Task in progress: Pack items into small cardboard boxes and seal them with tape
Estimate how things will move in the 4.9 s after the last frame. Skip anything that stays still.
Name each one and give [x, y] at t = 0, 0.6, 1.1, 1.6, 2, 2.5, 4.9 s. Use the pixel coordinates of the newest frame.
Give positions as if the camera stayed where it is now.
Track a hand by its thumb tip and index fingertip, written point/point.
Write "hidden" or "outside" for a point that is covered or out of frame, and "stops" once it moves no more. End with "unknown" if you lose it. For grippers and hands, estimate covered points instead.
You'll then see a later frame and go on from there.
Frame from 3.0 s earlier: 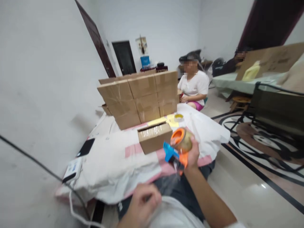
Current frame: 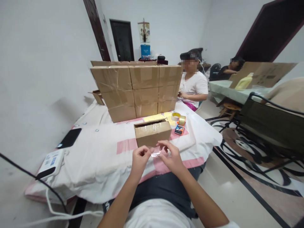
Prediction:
small cardboard box: [152, 133] [152, 133] [151, 134] [151, 135] [151, 134] [148, 134] [196, 114]
left hand: [153, 148]/[148, 158] [142, 139]/[143, 139] [148, 137]/[148, 128] [148, 140]/[153, 131] stops
right hand: [158, 152]/[157, 144] [169, 123]/[169, 127] [153, 124]/[155, 128] [152, 125]/[156, 127] [148, 125]/[155, 122] [146, 125]/[154, 123] [197, 120]/[207, 115]

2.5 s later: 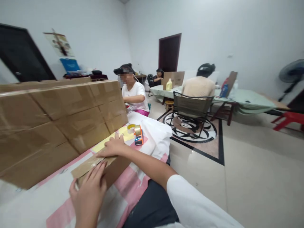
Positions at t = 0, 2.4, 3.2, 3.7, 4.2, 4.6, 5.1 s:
small cardboard box: [101, 168] [148, 118] [134, 112] [130, 114] stops
right hand: [94, 158]/[107, 148] [151, 123]/[156, 116] [131, 118]/[134, 111] [31, 182]/[20, 181] outside outside outside

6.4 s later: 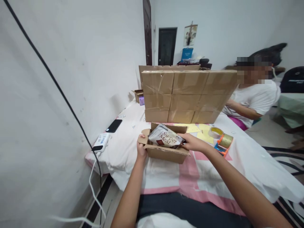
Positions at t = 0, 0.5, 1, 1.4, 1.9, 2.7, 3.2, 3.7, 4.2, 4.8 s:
orange and blue tape dispenser: [224, 145] [224, 145] [224, 145] [224, 145] [224, 145] [224, 145] [220, 146] [225, 143] [235, 149] [233, 149]
small cardboard box: [166, 146] [169, 147] [174, 141] [180, 145] [176, 146] [177, 144] [174, 135] stops
Super Meal food pouch: [165, 137] [167, 145] [174, 142] [174, 142] [174, 142] hidden hidden hidden hidden hidden
right hand: [181, 145]/[176, 143] [185, 148]/[176, 146] [197, 140]/[192, 137] [197, 144]/[193, 140] [196, 143]/[196, 129] [236, 140]/[245, 138] [221, 141]/[220, 140] [231, 140]/[227, 136] [255, 148]/[239, 146] [251, 145]/[239, 143]

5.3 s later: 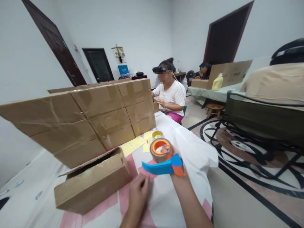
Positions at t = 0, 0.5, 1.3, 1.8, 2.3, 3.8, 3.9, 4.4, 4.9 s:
small cardboard box: [94, 182] [94, 182] [97, 178] [95, 178] [91, 175] [102, 169] [104, 169] [103, 176] [93, 178]
left hand: [152, 177]/[152, 188] [131, 178]/[133, 170] [104, 176]/[96, 161] [103, 184]/[104, 165] [99, 183]/[107, 171] [101, 185]/[106, 173] [101, 186]/[106, 173] [90, 192]/[94, 187] [114, 188]/[104, 186]
right hand: [174, 141]/[165, 147] [163, 144]/[167, 141] [127, 164]/[131, 167] [107, 160]/[107, 161] [127, 141]/[128, 139] [132, 164]/[130, 164] [132, 165]/[128, 164] [124, 193]/[121, 173] [123, 182]/[124, 163]

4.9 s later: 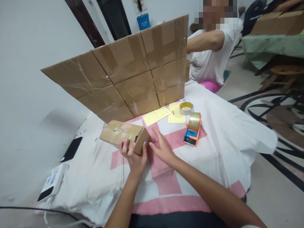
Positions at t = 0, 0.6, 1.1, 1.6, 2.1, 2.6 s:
small cardboard box: [125, 137] [132, 132] [163, 80] [224, 72] [208, 76] [166, 79]
left hand: [143, 146]/[135, 143] [141, 145]/[114, 139] [164, 115]/[144, 96] [215, 87]/[218, 69] [198, 88]/[195, 83] [84, 117]/[89, 117]
right hand: [150, 143]/[151, 128] [142, 144]/[143, 132] [170, 115]/[171, 102] [218, 110]/[223, 106] [223, 110]/[222, 113] [163, 117]/[169, 128]

